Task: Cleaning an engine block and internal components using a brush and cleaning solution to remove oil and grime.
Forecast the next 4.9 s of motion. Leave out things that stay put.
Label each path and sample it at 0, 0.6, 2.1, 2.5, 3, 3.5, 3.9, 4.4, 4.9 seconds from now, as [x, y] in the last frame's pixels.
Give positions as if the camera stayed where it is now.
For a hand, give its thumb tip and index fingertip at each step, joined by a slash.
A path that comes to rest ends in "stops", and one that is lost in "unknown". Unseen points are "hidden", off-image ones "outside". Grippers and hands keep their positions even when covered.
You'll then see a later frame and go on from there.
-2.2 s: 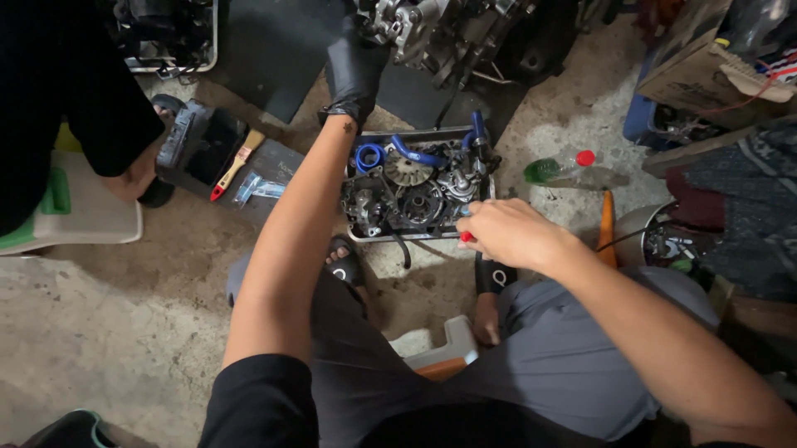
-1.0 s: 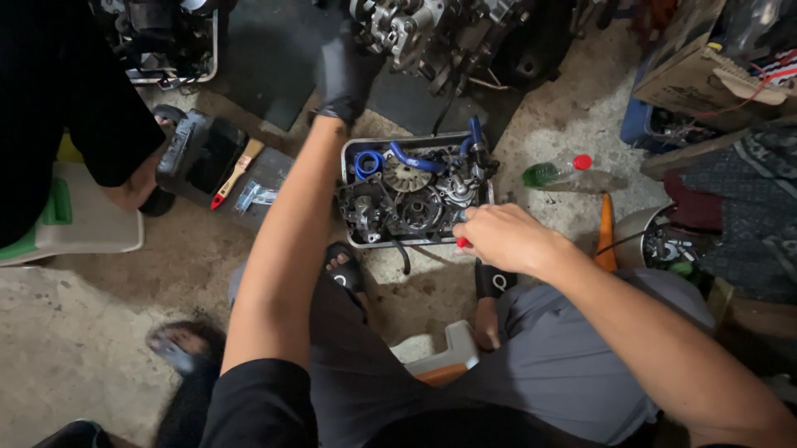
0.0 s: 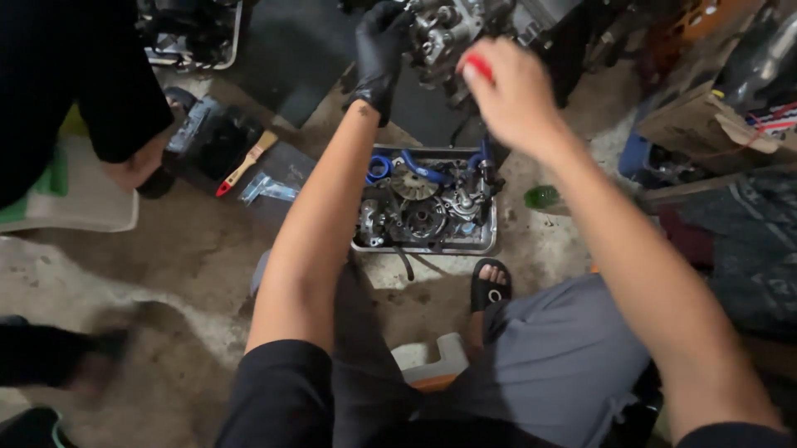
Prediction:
wooden paintbrush with red-tipped handle: [476, 67] [445, 21] [512, 115] [500, 120] [480, 119] [490, 116] [496, 119] [488, 139] [458, 186]
left hand: [410, 14]/[407, 13] [398, 24]/[400, 36] [428, 51]/[436, 20] [393, 33]/[399, 37] [390, 12]/[409, 3] [392, 35]/[402, 30] [395, 35]/[406, 35] unknown
right hand: [471, 67]/[463, 72] [447, 19]/[442, 9] [518, 77]/[518, 82] [490, 76]/[489, 85] [484, 79]/[484, 82] [491, 76]/[494, 80] [495, 73]/[493, 83] [518, 120]/[502, 130] [475, 172]/[481, 179]

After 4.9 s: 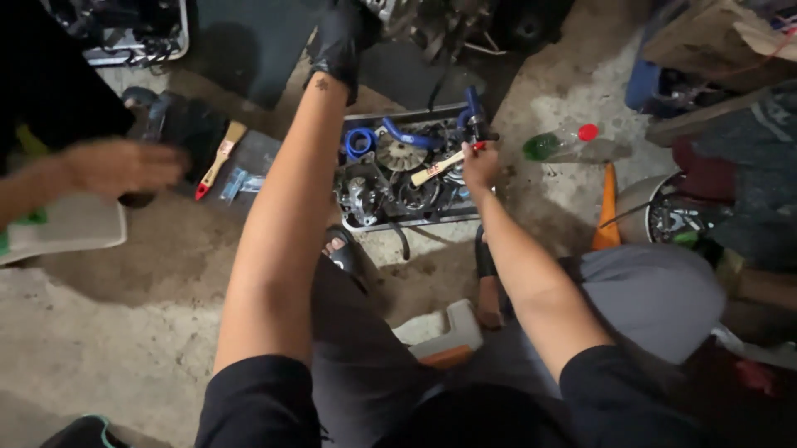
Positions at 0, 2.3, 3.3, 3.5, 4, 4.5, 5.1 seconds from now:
right hand: [465, 143]/[472, 148] [451, 47]/[444, 78] [464, 122]/[495, 105] [499, 144]/[512, 106] outside/[490, 1] outside/[514, 10] outside

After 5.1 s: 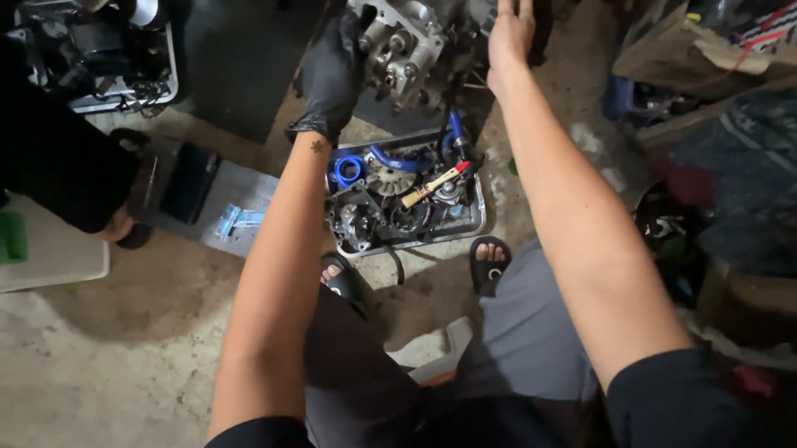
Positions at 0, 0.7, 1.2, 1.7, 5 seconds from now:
metal engine block with cylinder head: [413, 45] [414, 46] [413, 50] [414, 57] [412, 88]
left hand: [346, 17]/[355, 0] [344, 24]/[348, 8] [346, 32]/[362, 22] [350, 46]/[357, 38] [336, 87]/[337, 85]
right hand: outside outside outside [500, 2]/outside [507, 174]/[504, 146]

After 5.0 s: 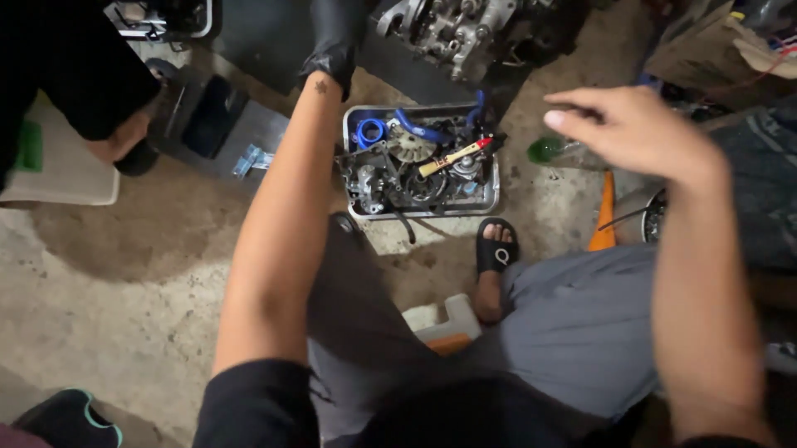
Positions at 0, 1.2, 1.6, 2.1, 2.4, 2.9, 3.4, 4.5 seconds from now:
left hand: [381, 33]/[382, 31] [425, 67]/[417, 79] [421, 62]/[415, 83] [413, 78]/[408, 87] [417, 65]/[414, 65] [411, 51]/[410, 44] [419, 42]/[416, 46] [407, 43]/[408, 35]
right hand: [551, 122]/[548, 101] [493, 182]/[489, 152] [487, 184]/[483, 153] [482, 189]/[479, 157] [481, 187]/[478, 156] [477, 186]/[475, 155] [469, 182]/[465, 154] [449, 132]/[456, 117]

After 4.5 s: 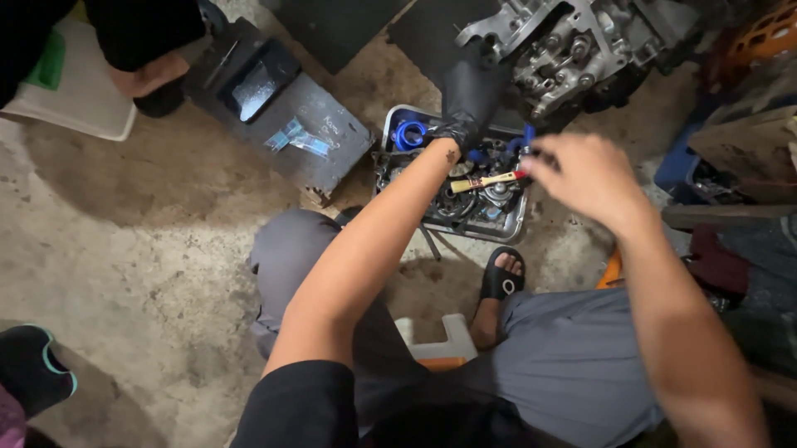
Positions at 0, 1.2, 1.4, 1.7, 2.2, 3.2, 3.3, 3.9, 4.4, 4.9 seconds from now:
left hand: [504, 62]/[503, 52] [558, 31]/[555, 35] [562, 33]/[551, 37] [556, 23]/[546, 40] [573, 11]/[556, 36] [538, 59]/[513, 66] [530, 60]/[506, 65] [521, 58]/[506, 75] [540, 64]/[528, 57] [543, 63]/[520, 75]
right hand: [525, 163]/[532, 148] [583, 85]/[594, 73] [582, 85]/[595, 73] [581, 78]/[597, 78] [582, 78]/[600, 78] [624, 55]/[631, 33] [623, 53]/[629, 37] [621, 65]/[630, 36] [600, 86]/[640, 33] [590, 96]/[642, 33]

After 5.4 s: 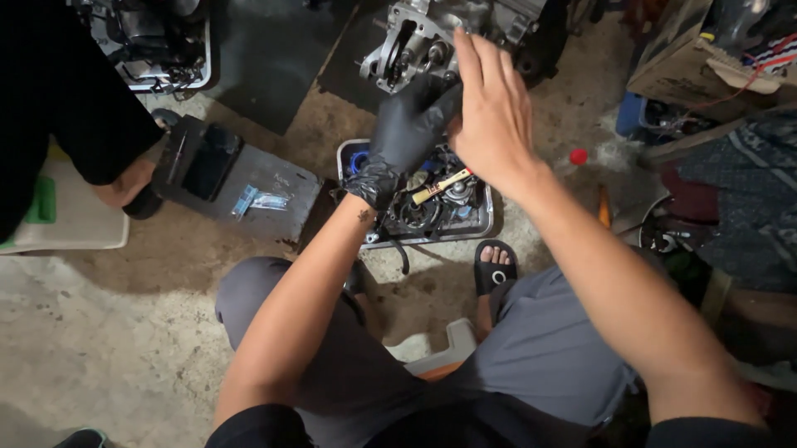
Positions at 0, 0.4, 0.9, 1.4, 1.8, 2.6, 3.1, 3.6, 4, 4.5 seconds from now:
left hand: [450, 95]/[451, 89] [399, 75]/[400, 61] [412, 59]/[409, 57] [407, 56]/[400, 58] [413, 51]/[407, 44] [432, 62]/[433, 48] [442, 50]/[430, 65] [440, 51]/[427, 51] [409, 43]/[407, 65] [441, 70]/[446, 55]
right hand: [467, 109]/[459, 33] [456, 136]/[452, 108] [483, 210]/[481, 183] [481, 224]/[476, 193] [479, 224]/[475, 192] [479, 224]/[478, 196] stops

